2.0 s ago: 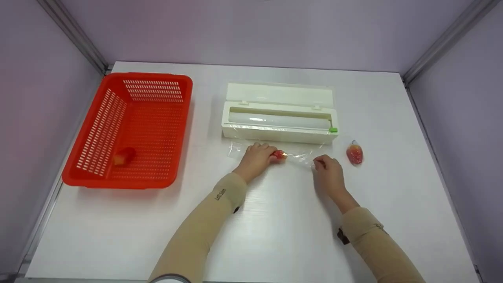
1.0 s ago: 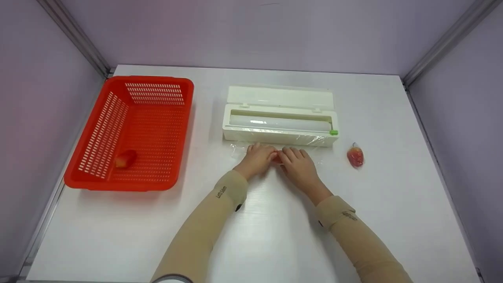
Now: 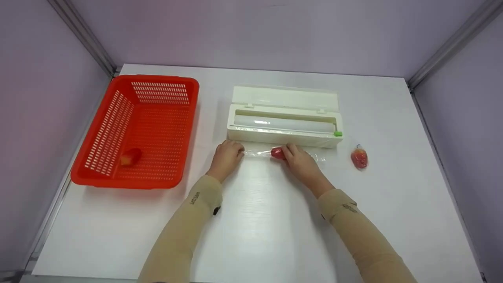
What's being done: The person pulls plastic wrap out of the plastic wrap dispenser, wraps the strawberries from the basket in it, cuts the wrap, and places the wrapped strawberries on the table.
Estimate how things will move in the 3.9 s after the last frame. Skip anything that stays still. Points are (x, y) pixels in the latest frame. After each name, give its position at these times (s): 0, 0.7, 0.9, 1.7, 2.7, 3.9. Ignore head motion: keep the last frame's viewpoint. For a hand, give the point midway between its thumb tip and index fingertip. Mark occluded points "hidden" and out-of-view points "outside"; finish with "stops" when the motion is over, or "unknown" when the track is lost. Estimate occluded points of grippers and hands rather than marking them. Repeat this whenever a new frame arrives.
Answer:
left hand: (245, 152) (236, 145) (237, 145) (275, 123) (285, 130) (338, 135)
right hand: (284, 151) (284, 147) (284, 147) (283, 147) (337, 129) (331, 133)

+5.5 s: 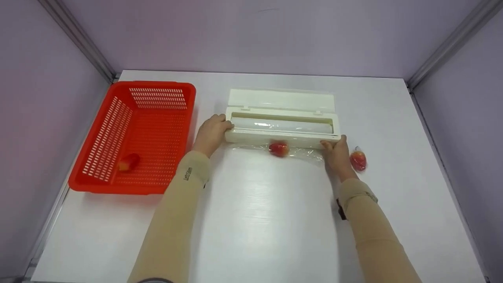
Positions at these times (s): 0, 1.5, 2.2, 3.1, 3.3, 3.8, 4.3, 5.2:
red and yellow strawberry: (279, 149) (285, 163) (284, 173) (285, 166) (286, 164) (278, 170) (274, 180) (280, 183)
clear plastic wrap sheet: (278, 151) (285, 162) (284, 169) (285, 166) (285, 164) (278, 170) (276, 178) (280, 183)

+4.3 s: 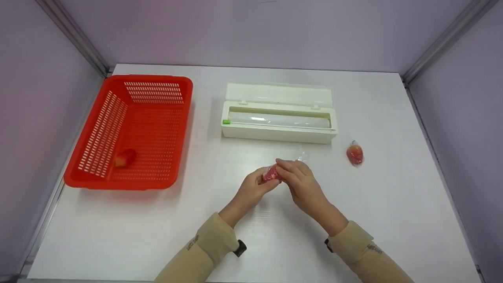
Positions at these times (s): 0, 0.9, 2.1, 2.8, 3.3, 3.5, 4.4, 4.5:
red and yellow strawberry: (273, 174) (279, 176) (301, 185) (367, 184) (369, 178) (372, 176) (372, 169) (373, 168)
clear plastic wrap sheet: (275, 171) (279, 176) (301, 185) (367, 184) (369, 178) (372, 176) (372, 169) (373, 168)
left hand: (278, 173) (278, 178) (293, 188) (362, 187) (371, 185) (373, 185) (375, 177) (376, 178)
right hand: (278, 171) (276, 171) (297, 177) (372, 173) (375, 171) (375, 171) (375, 165) (376, 164)

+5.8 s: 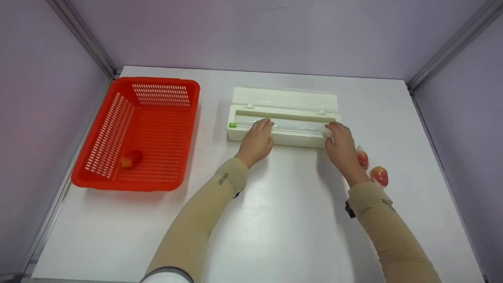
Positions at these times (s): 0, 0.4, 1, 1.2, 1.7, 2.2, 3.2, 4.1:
clear plastic wrap sheet: hidden (286, 125) (288, 122) (287, 121) (287, 118) (290, 115) (296, 107) (298, 96)
left hand: (273, 130) (261, 124) (259, 119) (253, 116) (253, 112) (255, 105) (256, 86) (255, 65)
right hand: (326, 131) (317, 127) (319, 122) (320, 121) (323, 118) (327, 110) (341, 93) (352, 75)

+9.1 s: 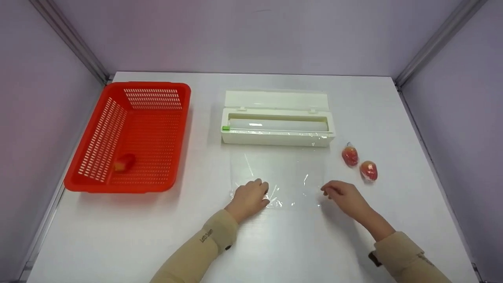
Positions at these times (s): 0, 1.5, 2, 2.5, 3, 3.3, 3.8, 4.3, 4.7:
red and yellow strawberry: (125, 163) (125, 163) (125, 163) (128, 161) (131, 160) (128, 142) (193, 127) (282, 174) (284, 189)
left hand: (267, 196) (140, 142) (129, 153) (134, 164) (138, 161) (132, 141) (200, 125) (284, 172) (286, 186)
right hand: (322, 190) (278, 187) (278, 188) (279, 187) (276, 195) (272, 201) (274, 212) (274, 218) (283, 216)

